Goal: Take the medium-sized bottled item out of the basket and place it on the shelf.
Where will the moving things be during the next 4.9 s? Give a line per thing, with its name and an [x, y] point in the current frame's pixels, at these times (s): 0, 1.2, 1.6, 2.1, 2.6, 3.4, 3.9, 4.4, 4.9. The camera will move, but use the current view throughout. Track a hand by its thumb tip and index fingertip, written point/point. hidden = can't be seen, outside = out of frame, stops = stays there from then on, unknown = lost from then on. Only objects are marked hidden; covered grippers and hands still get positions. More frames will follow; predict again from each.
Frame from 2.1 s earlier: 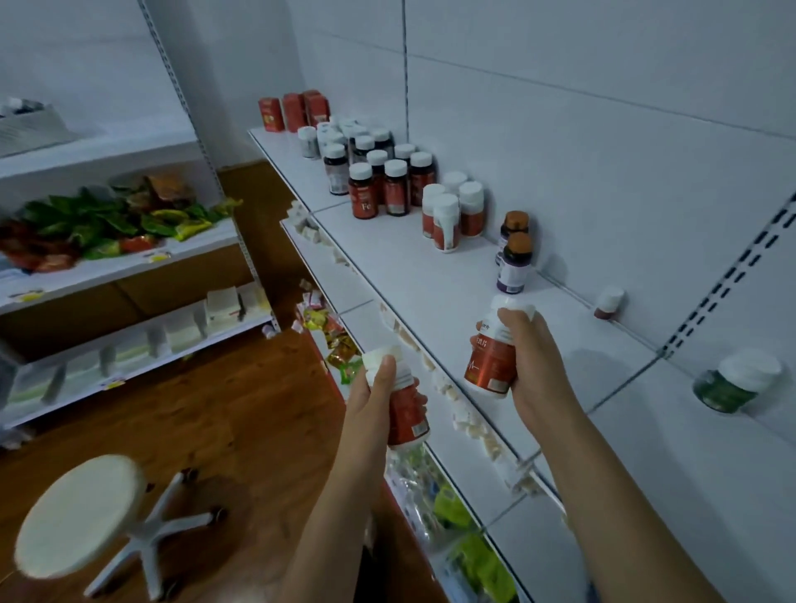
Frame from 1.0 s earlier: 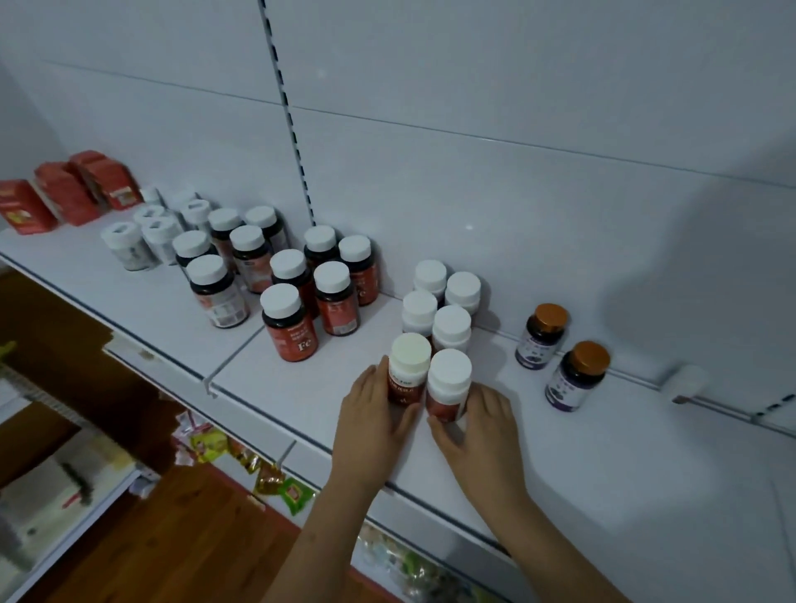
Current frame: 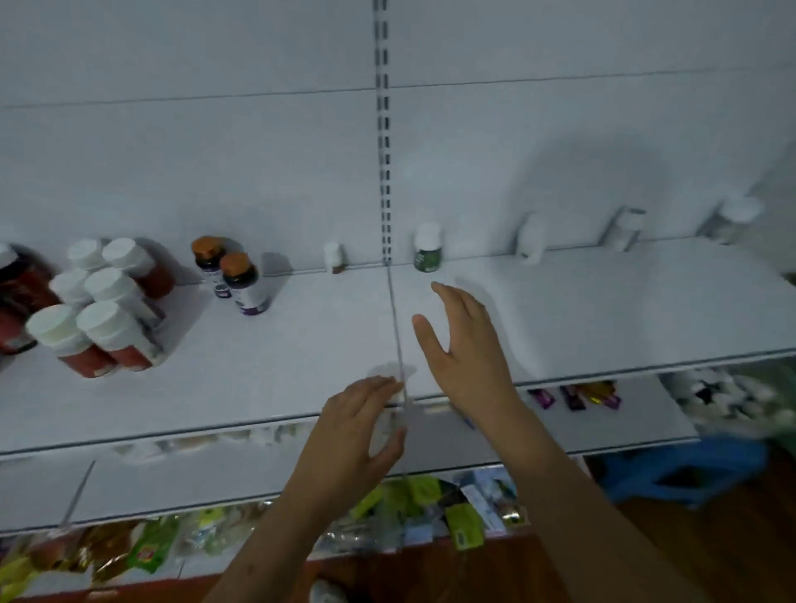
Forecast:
purple bottle with orange cap: hidden hidden hidden hidden hidden hidden [745, 374] outside outside
white bottle with blue label: hidden hidden hidden [761, 381] [761, 381] [745, 383] [775, 379] outside outside
left hand: [404, 427]/[400, 384] outside outside outside [757, 393]/[741, 393] [730, 398]/[708, 396] [755, 385]/[746, 382] outside outside
right hand: [419, 316]/[433, 283] outside outside outside outside [739, 385]/[740, 394] [767, 382]/[768, 394] outside outside

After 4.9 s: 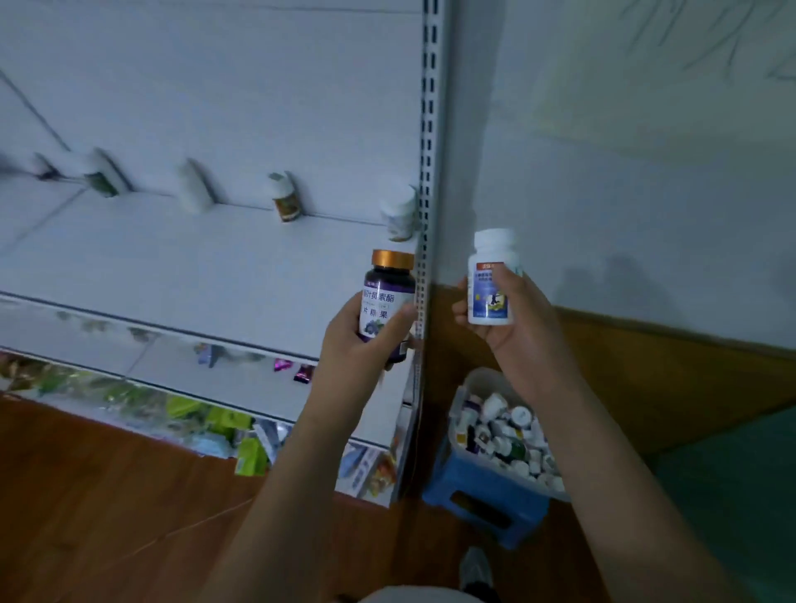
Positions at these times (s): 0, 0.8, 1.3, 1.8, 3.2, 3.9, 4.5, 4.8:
purple bottle with orange cap: [387, 303] outside outside [66, 200] outside outside outside outside
white bottle with blue label: [494, 277] outside [71, 214] [177, 218] [177, 207] stops
left hand: [415, 305]/[407, 304] outside outside [89, 217]/[89, 194] outside outside outside outside/[26, 269]
right hand: [488, 263]/[473, 266] outside [59, 209]/[77, 209] [158, 237]/[195, 218] outside outside outside outside/[3, 165]

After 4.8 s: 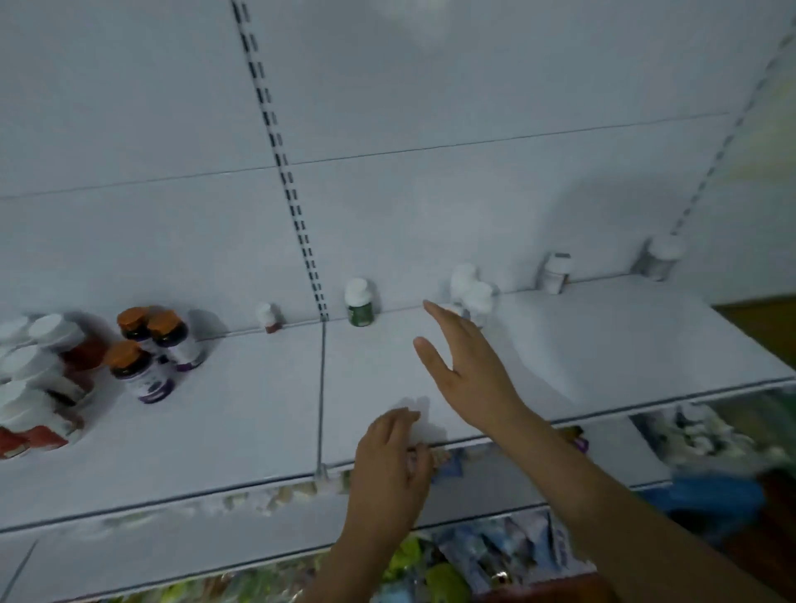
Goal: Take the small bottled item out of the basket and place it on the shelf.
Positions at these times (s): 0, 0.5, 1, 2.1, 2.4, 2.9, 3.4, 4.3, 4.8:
purple bottle with orange cap: hidden hidden hidden [668, 418] [668, 418] [670, 417] [672, 416] outside outside
white bottle with blue label: hidden hidden hidden [726, 407] [726, 407] [713, 415] [721, 409] outside outside
left hand: [422, 441]/[417, 413] outside outside [742, 422]/[729, 430] [711, 429]/[692, 424] unknown
right hand: [419, 340]/[426, 301] outside outside outside/[792, 376] [749, 409]/[743, 405] [713, 426]/[711, 414] [719, 422]/[720, 417] outside outside

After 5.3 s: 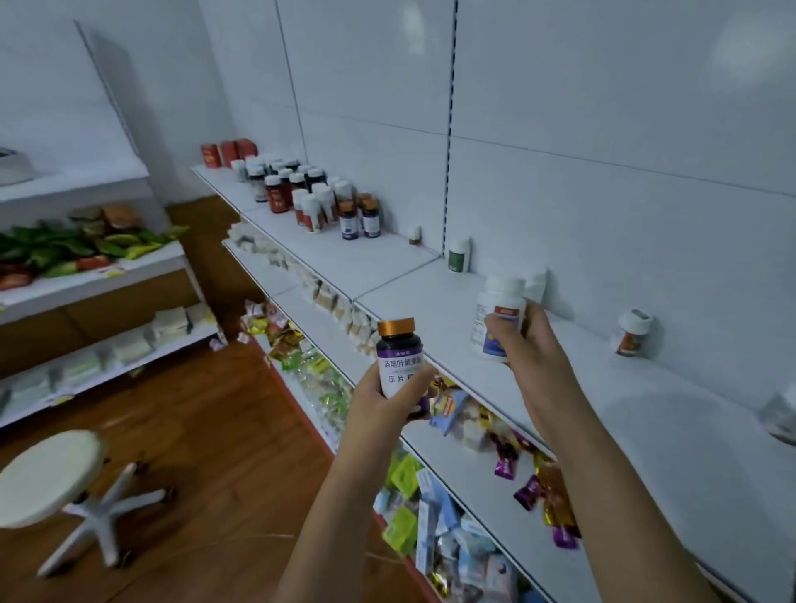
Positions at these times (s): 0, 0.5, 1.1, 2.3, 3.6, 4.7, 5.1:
purple bottle with orange cap: [400, 364] [400, 296] [416, 271] [390, 245] [357, 227] stops
white bottle with blue label: [499, 317] [471, 289] [476, 297] [483, 283] stops
left hand: [430, 366]/[425, 367] [419, 296]/[412, 294] [423, 283]/[425, 275] [341, 253]/[346, 249] [360, 272]/[373, 272] outside outside
right hand: [488, 318]/[491, 301] [457, 290]/[476, 280] [461, 313]/[488, 306] [378, 254]/[394, 244] [408, 253]/[424, 246] outside unknown

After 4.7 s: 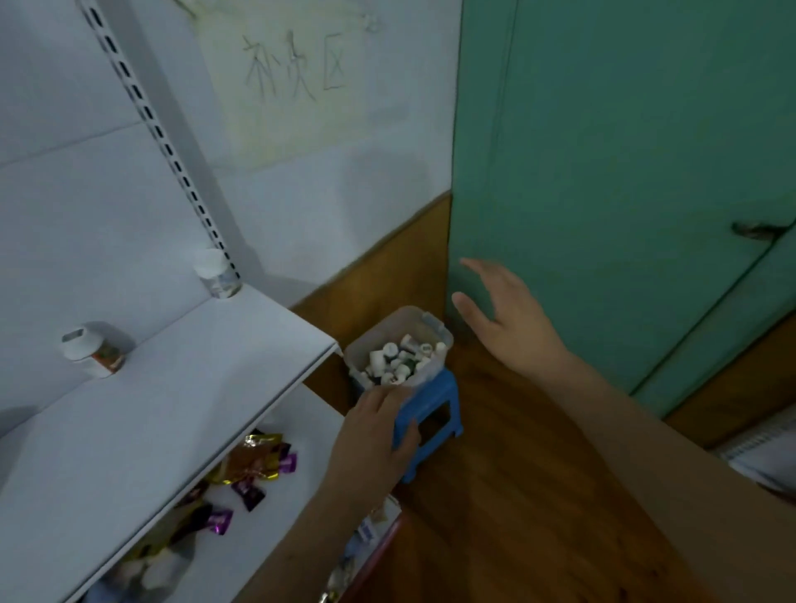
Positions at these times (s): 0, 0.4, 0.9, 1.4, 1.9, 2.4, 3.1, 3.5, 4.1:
white bottle with green label: hidden hidden hidden [405, 357] [405, 357] [405, 362] [391, 305] [372, 251] [320, 374]
wide white jar with grey label: hidden [412, 342] [412, 342] [412, 342] [409, 341] [406, 349] [391, 289] [370, 232] [313, 280]
left hand: [415, 416]/[412, 385] [451, 346]/[447, 335] [423, 306]/[415, 307] [412, 339]/[402, 343] [405, 362]/[395, 360] [408, 365]/[395, 367] [398, 309]/[382, 308] [374, 254]/[359, 254] [294, 379]/[292, 361]
right hand: [455, 292]/[463, 258] [470, 241]/[475, 223] [440, 224]/[440, 216] [418, 286]/[417, 288] [407, 332]/[405, 327] [405, 347]/[405, 339] [392, 287]/[384, 275] [373, 229]/[361, 218] [316, 282]/[299, 268]

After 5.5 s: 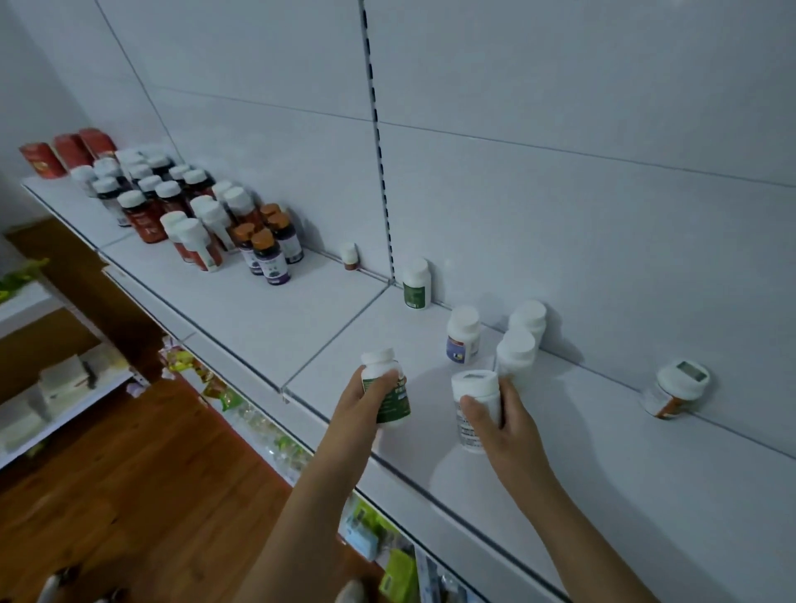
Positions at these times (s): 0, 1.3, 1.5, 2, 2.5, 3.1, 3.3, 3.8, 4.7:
white bottle with green label: [386, 385] [387, 291] [387, 291] hidden hidden hidden hidden hidden hidden
wide white jar with grey label: [476, 408] [505, 427] [668, 516] outside outside outside outside outside hidden
left hand: [393, 370]/[396, 361] [431, 385]/[438, 384] [517, 468]/[535, 475] [731, 547]/[739, 511] [736, 539]/[748, 510] outside outside outside outside
right hand: [463, 401]/[470, 389] [491, 422]/[530, 406] [660, 506]/[706, 506] outside outside outside unknown

